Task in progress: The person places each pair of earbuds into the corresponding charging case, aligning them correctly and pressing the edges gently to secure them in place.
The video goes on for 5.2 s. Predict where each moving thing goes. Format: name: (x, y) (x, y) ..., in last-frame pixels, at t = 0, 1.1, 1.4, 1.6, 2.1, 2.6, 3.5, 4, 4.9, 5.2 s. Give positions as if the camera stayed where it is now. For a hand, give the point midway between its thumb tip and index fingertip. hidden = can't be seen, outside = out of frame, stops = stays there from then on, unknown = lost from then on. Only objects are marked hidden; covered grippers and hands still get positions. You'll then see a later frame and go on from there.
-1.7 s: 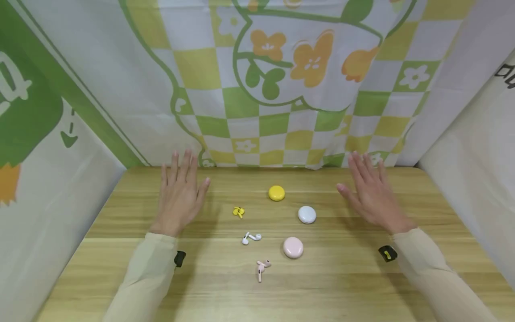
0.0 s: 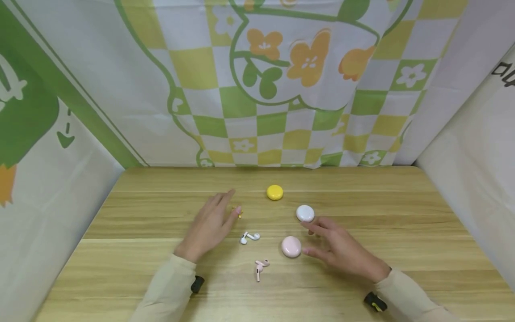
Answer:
pink round charging case: (291, 247) (291, 247) (291, 247) (291, 246) (291, 246) (292, 237) (285, 230) (283, 222) stops
left hand: (231, 198) (253, 215) (255, 217) (257, 219) (262, 223) (268, 228) (272, 231) (270, 224) stops
right hand: (294, 235) (287, 243) (285, 244) (284, 245) (284, 247) (285, 237) (280, 231) (281, 224) (282, 227) (282, 228)

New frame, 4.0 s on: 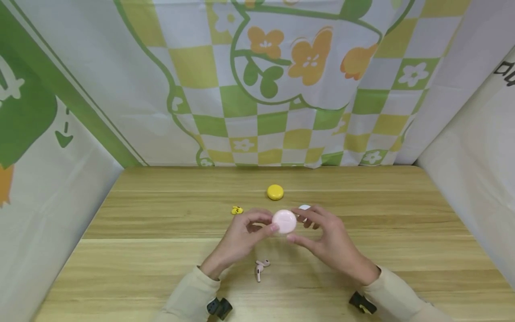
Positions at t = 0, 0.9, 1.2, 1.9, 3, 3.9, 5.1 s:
pink round charging case: (284, 222) (287, 222) (287, 224) (288, 227) (290, 230) stops
left hand: (271, 224) (272, 224) (273, 226) (276, 225) (281, 228) (281, 226) (278, 222)
right hand: (282, 224) (283, 227) (283, 228) (285, 232) stops

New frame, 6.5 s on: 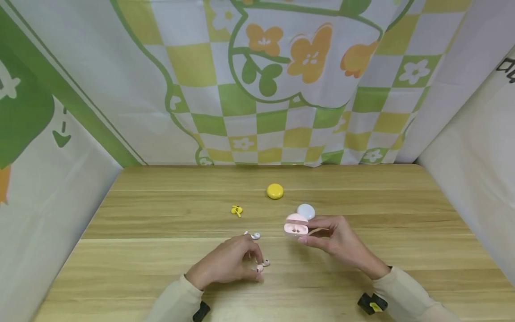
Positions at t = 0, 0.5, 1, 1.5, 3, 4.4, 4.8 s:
pink round charging case: (296, 226) (296, 227) (295, 227) (294, 228) (291, 232) (289, 234) (291, 230)
pink earbud: (260, 269) (260, 268) (261, 266) (260, 245) (285, 225) (293, 234) (295, 232)
left hand: (255, 270) (256, 268) (256, 268) (256, 247) (279, 228) (286, 231) (275, 227)
right hand: (291, 233) (290, 234) (290, 234) (288, 235) (282, 237) stops

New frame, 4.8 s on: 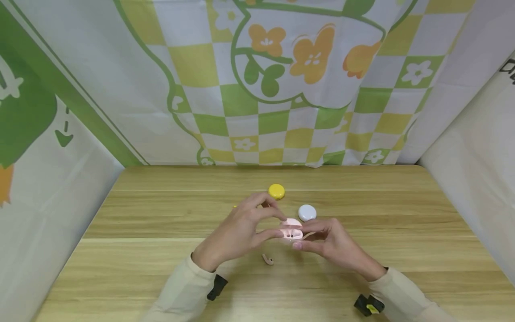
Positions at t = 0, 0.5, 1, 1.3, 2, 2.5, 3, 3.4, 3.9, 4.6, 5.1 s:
pink earbud: (268, 259) (268, 259) (268, 259) (271, 262) (270, 258) (269, 256) (266, 253) (266, 249) (270, 232) (280, 225) (284, 225)
left hand: (277, 227) (262, 234) (266, 253) (266, 259) (264, 253) (263, 256) (260, 255) (261, 250) (266, 233) (277, 226) (283, 228)

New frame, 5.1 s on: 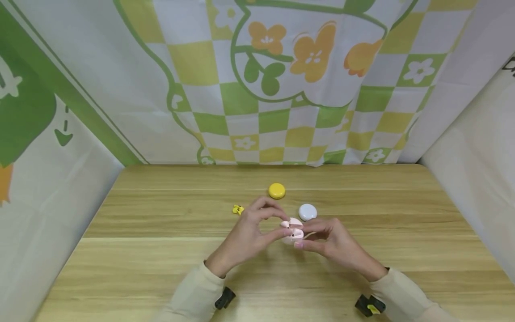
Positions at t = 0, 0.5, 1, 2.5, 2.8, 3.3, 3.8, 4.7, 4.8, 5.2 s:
pink round charging case: (293, 232) (293, 231) (293, 230) (291, 234) (292, 235) (290, 232) (288, 229) (291, 231) (292, 231) (308, 218)
left hand: (284, 227) (284, 227) (278, 221) (280, 225) (281, 228) (280, 227) (278, 225) (280, 225) (279, 224) (270, 217)
right hand: (285, 236) (286, 236) (287, 236) (285, 238) (286, 237) (286, 234) (284, 229) (283, 231) (284, 230) (300, 219)

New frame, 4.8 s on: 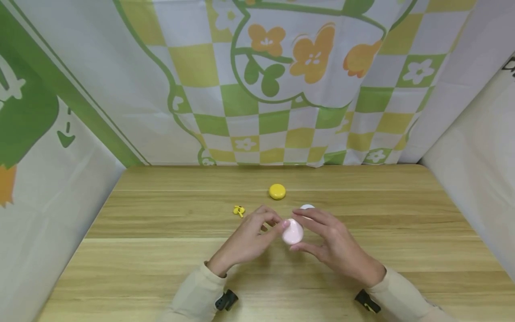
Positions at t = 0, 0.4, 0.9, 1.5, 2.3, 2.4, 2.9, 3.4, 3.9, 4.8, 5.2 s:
pink round charging case: (292, 232) (308, 218) (332, 208) (345, 205) (352, 203) stops
left hand: (280, 225) (270, 217) (260, 214) (258, 214) (258, 214) (257, 214) (253, 213) (250, 213) (243, 214) (254, 216) (263, 216)
right hand: (284, 230) (301, 219) (324, 208) (336, 203) (343, 202) (344, 202) (342, 200) (314, 207) (301, 210) (299, 214) (296, 216)

